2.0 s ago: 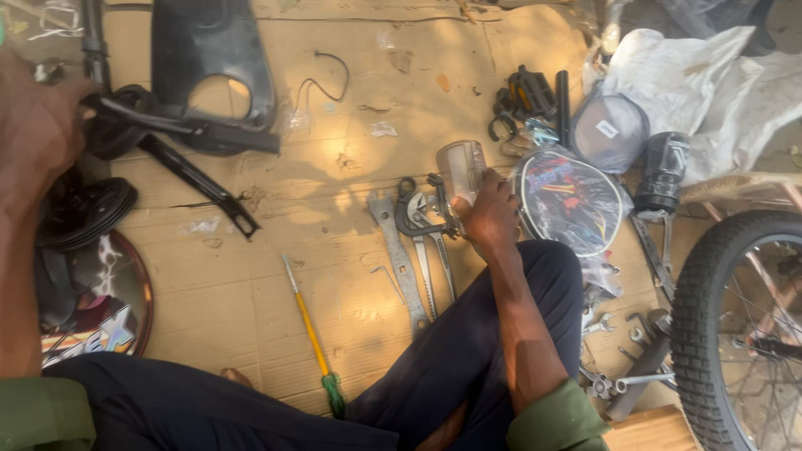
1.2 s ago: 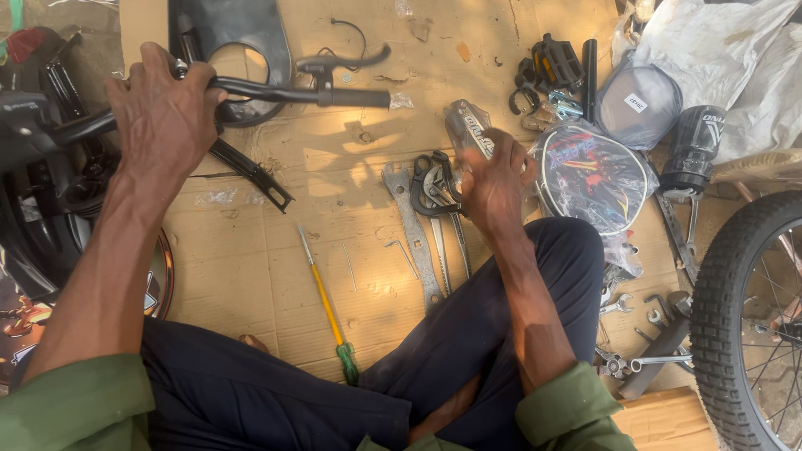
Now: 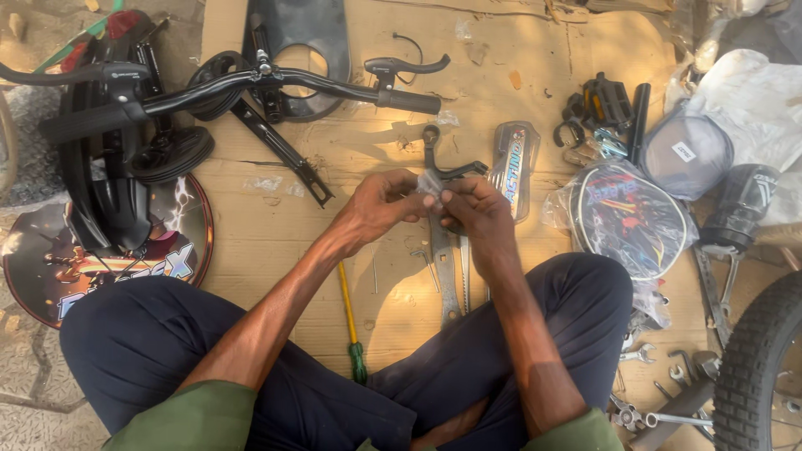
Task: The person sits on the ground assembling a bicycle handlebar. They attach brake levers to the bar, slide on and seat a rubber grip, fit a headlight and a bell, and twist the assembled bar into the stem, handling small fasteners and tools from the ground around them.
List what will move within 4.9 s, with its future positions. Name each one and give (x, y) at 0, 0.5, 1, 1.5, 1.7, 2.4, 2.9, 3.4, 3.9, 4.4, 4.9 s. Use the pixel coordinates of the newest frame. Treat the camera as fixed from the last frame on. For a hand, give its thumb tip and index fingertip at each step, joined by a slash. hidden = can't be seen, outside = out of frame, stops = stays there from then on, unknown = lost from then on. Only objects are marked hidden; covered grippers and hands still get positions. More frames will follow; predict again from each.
small clear plastic screw packet: (430, 185) (416, 194) (428, 187) (464, 248) (390, 167) (398, 197) (414, 198) (409, 196) (414, 197) (432, 188) (450, 193)
left hand: (423, 195)/(425, 194) (426, 205)/(418, 208) (429, 200)/(421, 206) (454, 227)/(442, 223) (405, 180)/(400, 183) (397, 190)/(396, 194) (401, 186)/(403, 192) (403, 187)/(402, 196) (408, 188)/(402, 195) (391, 173)/(393, 178) (398, 191)/(400, 181)
right hand: (449, 193)/(448, 191) (427, 193)/(426, 187) (436, 181)/(434, 179) (476, 147)/(474, 141) (483, 155)/(482, 149) (436, 198)/(439, 193) (419, 202)/(422, 190) (417, 201)/(420, 198) (420, 202)/(424, 198) (428, 190)/(428, 192) (457, 181)/(461, 183)

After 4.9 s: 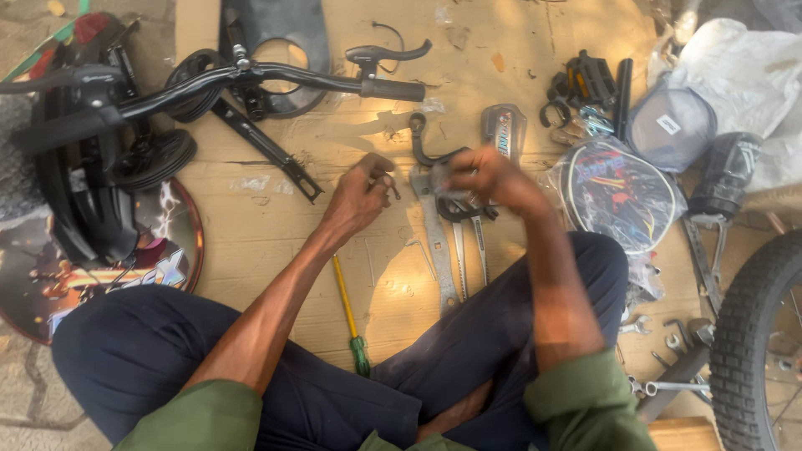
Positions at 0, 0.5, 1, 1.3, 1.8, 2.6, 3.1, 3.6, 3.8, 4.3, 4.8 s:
clear plastic hand guard with logo: (504, 140) (506, 146) (481, 160) (391, 150) (362, 174) (380, 163) (365, 127) (386, 139) (395, 150) (395, 146) (406, 150)
curved black mounting bracket: (424, 157) (424, 157) (424, 157) (422, 152) (470, 128) (444, 191) (495, 142) (428, 183) (425, 193) (406, 212) (404, 217)
left hand: (388, 182)/(390, 172) (380, 177)/(383, 169) (422, 183)/(409, 156) (366, 138)/(403, 142) (315, 101)/(392, 142) (386, 150)/(378, 125) (363, 138)/(347, 110) (380, 146)/(370, 124) (393, 151)/(384, 132) (391, 150)/(390, 124) (399, 160)/(407, 129)
right hand: (447, 168)/(451, 170) (475, 173)/(523, 139) (457, 175)/(467, 150) (428, 164)/(420, 165) (465, 144)/(475, 128) (427, 177)/(430, 161) (489, 156)/(502, 127) (416, 177)/(423, 167) (406, 185)/(417, 173) (399, 180)/(390, 180) (400, 177)/(387, 181)

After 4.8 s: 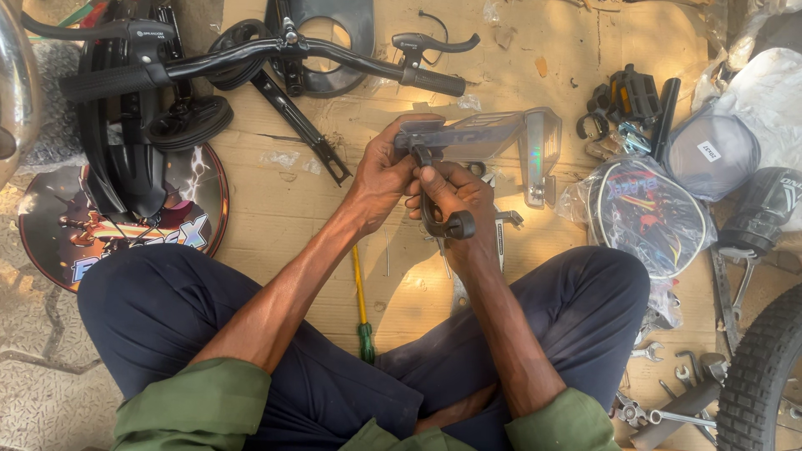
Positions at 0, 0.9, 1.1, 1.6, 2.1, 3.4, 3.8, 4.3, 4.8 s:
clear plastic hand guard with logo: (461, 137) (471, 134) (475, 145) (485, 155) (483, 155) (481, 151) (470, 154) (521, 128) (574, 46)
curved black mounting bracket: (429, 210) (428, 214) (439, 219) (442, 229) (435, 234) (432, 234) (433, 234) (462, 178) (521, 92)
left hand: (428, 154)/(440, 124) (421, 173)/(446, 126) (425, 178)/(454, 138) (457, 191)/(457, 151) (451, 192)/(450, 160) (454, 184)/(450, 156) (450, 182)/(445, 163) (424, 138)/(412, 114) (398, 153)/(400, 142)
right hand: (428, 170)/(414, 174) (440, 174)/(426, 171) (442, 182)/(426, 180) (438, 198)/(427, 194) (432, 196)/(426, 202) (435, 200)/(429, 196) (432, 208)/(425, 199) (470, 152)/(457, 150) (539, 72)/(536, 79)

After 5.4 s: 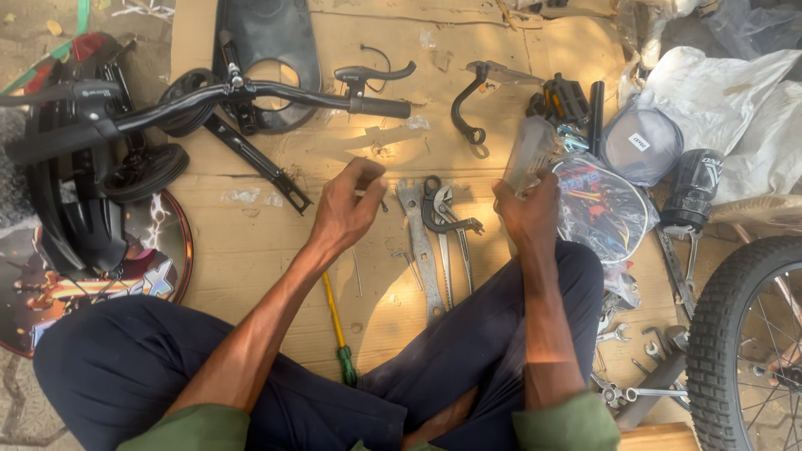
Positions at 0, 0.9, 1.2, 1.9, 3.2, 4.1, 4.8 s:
clear plastic hand guard with logo: (530, 160) (349, 138) (348, 132) (362, 146) (369, 159) (319, 142) (346, 167)
curved black mounting bracket: (432, 222) (451, 196) (479, 203) (480, 173) (429, 192) (420, 190) (423, 200)
left hand: (383, 177)/(381, 172) (342, 149)/(341, 131) (340, 145)/(337, 130) (356, 159)/(359, 148) (384, 197)/(387, 182) (368, 157)/(371, 149) (376, 166)/(378, 162)
right hand: (492, 183)/(524, 168) (455, 201)/(458, 194) (492, 187)/(488, 181) (480, 171)/(468, 171) (408, 193)/(407, 172) (393, 179)/(391, 171) (397, 191)/(394, 193)

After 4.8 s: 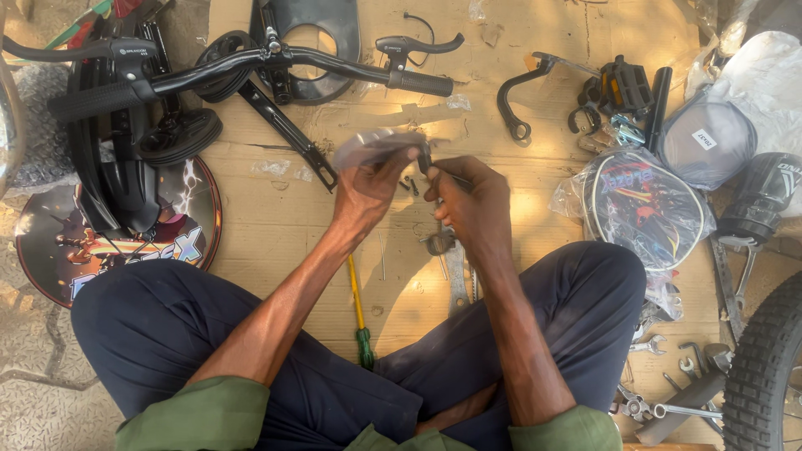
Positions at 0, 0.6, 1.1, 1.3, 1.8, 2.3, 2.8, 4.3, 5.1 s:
clear plastic hand guard with logo: (380, 148) (354, 123) (357, 122) (363, 126) (362, 129) (370, 136) (383, 144) (351, 137) (377, 147)
curved black mounting bracket: (456, 188) (428, 198) (419, 208) (416, 217) (412, 225) (413, 224) (419, 235) (392, 225) (413, 236)
left hand: (410, 147)/(411, 143) (397, 136)/(402, 127) (411, 147)/(417, 139) (421, 159)/(423, 144) (427, 169)/(429, 159) (428, 167)/(424, 164) (441, 187)/(440, 175) (363, 139)/(419, 140) (427, 170)/(439, 161)
right hand: (429, 176)/(426, 178) (425, 172)/(418, 175) (426, 176)/(407, 185) (424, 179)/(406, 190) (420, 185)/(400, 199) (425, 184)/(409, 189) (431, 194)/(420, 197) (401, 196)/(437, 158) (430, 190)/(436, 159)

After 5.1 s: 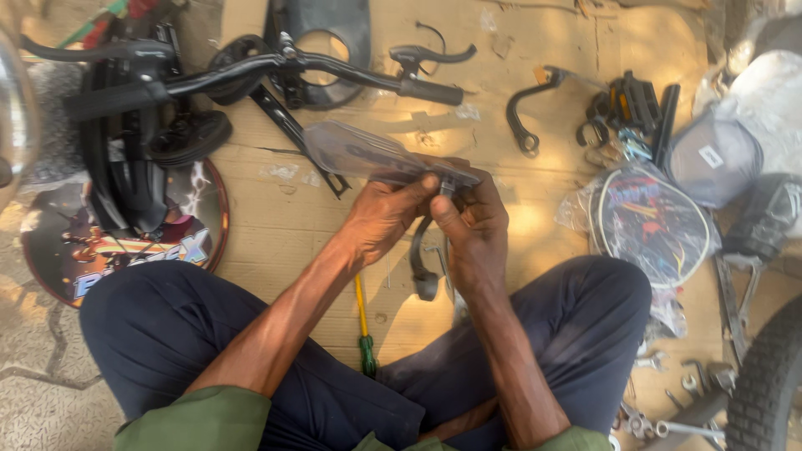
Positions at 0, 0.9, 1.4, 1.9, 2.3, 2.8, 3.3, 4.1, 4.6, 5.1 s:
black handlebar with brake levers: (288, 61) (305, 64) (375, 66) (392, 152) (380, 144) (377, 147) (354, 121) (301, 95) (360, 126) (349, 134)
clear plastic hand guard with logo: (386, 155) (466, 134) (531, 100) (523, 118) (520, 8) outside (511, 38) (399, 95) (460, 82) (429, 59)
curved black mounting bracket: (419, 244) (495, 179) (486, 174) (485, 146) (406, 75) (376, 53) (413, 61) (413, 158) (412, 81) (385, 115)
left hand: (434, 180)/(447, 170) (207, 74)/(208, 67) (304, 38)/(284, 40) (337, 86)/(314, 77) (329, 107)/(328, 73) (356, 106)/(358, 94) (364, 120)/(355, 84) (375, 151)/(377, 133) (373, 136)/(379, 125) (365, 139)/(376, 142)
right hand: (437, 200)/(444, 169) (491, 179)/(525, 173) (521, 167)/(557, 152) (537, 166)/(571, 153) (488, 81)/(513, 52) (436, 47)/(466, 12) (381, 90)/(389, 51) (394, 114)/(392, 86) (384, 108)/(383, 85) (386, 100)/(387, 77)

